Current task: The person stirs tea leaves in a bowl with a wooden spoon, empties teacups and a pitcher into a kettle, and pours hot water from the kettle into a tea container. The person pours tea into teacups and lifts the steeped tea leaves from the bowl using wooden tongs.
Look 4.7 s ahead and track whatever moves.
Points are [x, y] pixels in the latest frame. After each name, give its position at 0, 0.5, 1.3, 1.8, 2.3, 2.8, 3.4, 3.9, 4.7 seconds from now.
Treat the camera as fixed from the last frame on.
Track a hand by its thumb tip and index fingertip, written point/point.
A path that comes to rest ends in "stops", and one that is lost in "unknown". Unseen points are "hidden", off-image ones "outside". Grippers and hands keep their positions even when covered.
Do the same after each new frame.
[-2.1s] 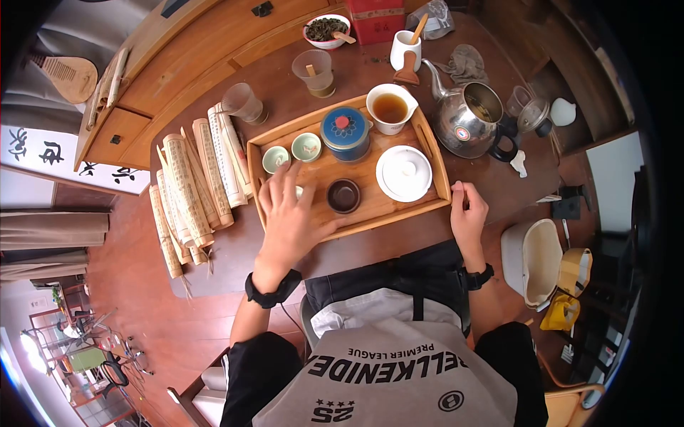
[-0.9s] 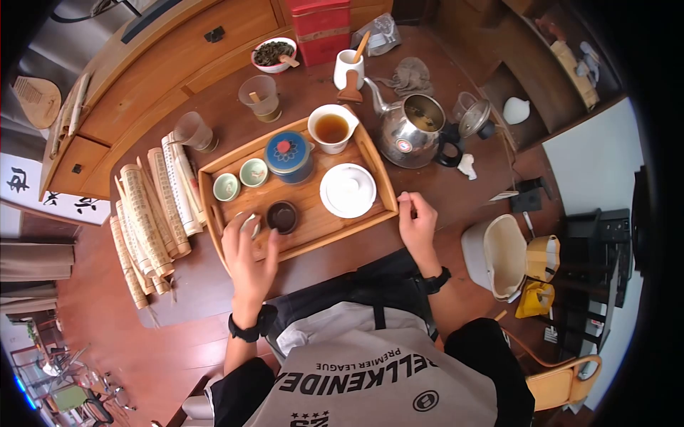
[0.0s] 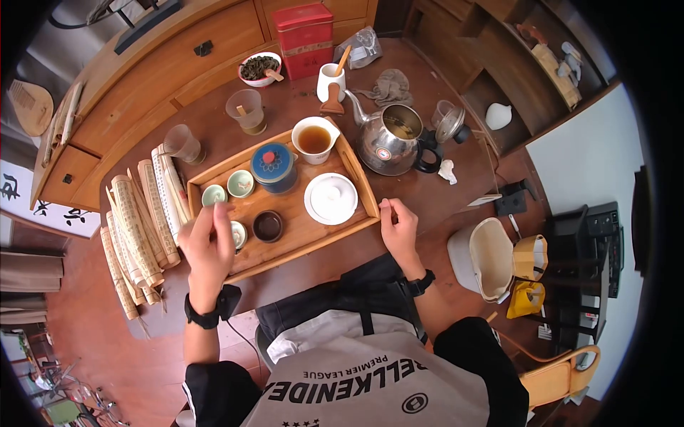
white ceramic tea pitcher: [314, 140] [314, 140] [314, 136] [332, 112] [355, 109] [369, 111] [374, 110] [377, 105] [388, 99]
left hand: [220, 204]/[227, 207] [329, 155]/[307, 119] [321, 154]/[308, 118] [348, 130]/[330, 95] [377, 127]/[354, 86] [392, 128]/[371, 89] [394, 132]/[376, 92] [392, 130]/[379, 86] [387, 125]/[397, 75]

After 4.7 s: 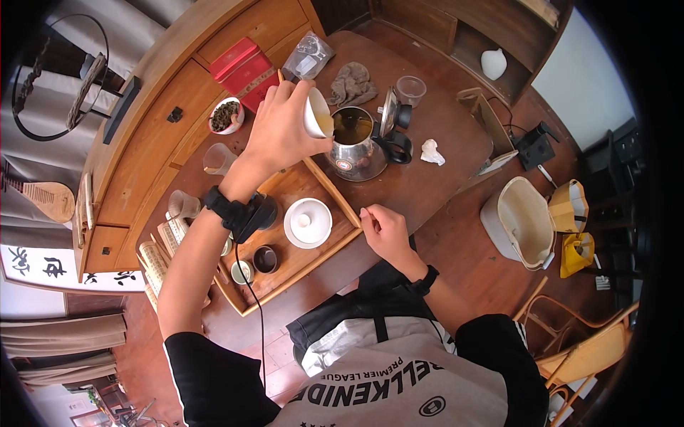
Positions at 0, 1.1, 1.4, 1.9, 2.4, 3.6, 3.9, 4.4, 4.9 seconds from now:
white ceramic tea pitcher: [314, 114] [319, 114] [296, 107] [274, 163] [282, 174] stops
left hand: [323, 141]/[313, 86] [320, 134]/[341, 91] [308, 129]/[290, 79] [283, 184]/[261, 148] [287, 195]/[270, 160] [289, 191]/[260, 155] [273, 208]/[246, 175] [271, 215]/[249, 191] [268, 212]/[249, 191]

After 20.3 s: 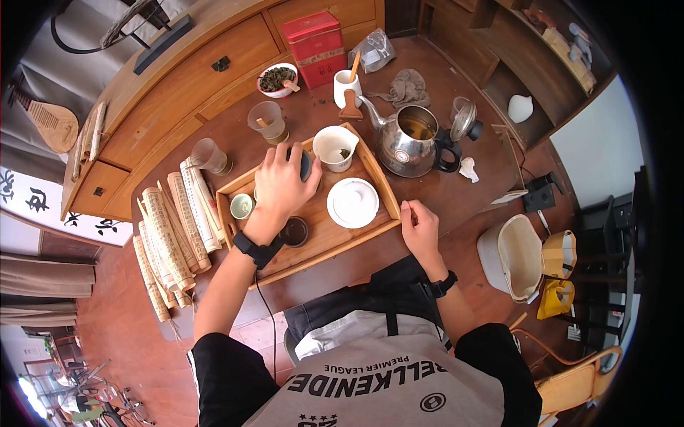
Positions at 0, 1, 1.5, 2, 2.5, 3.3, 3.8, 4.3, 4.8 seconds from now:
left hand: [315, 160]/[300, 148] [317, 166]/[301, 152] [319, 165]/[302, 160] [317, 164]/[302, 159] [317, 165]/[304, 153] [319, 167]/[302, 160] [319, 175]/[300, 147] stops

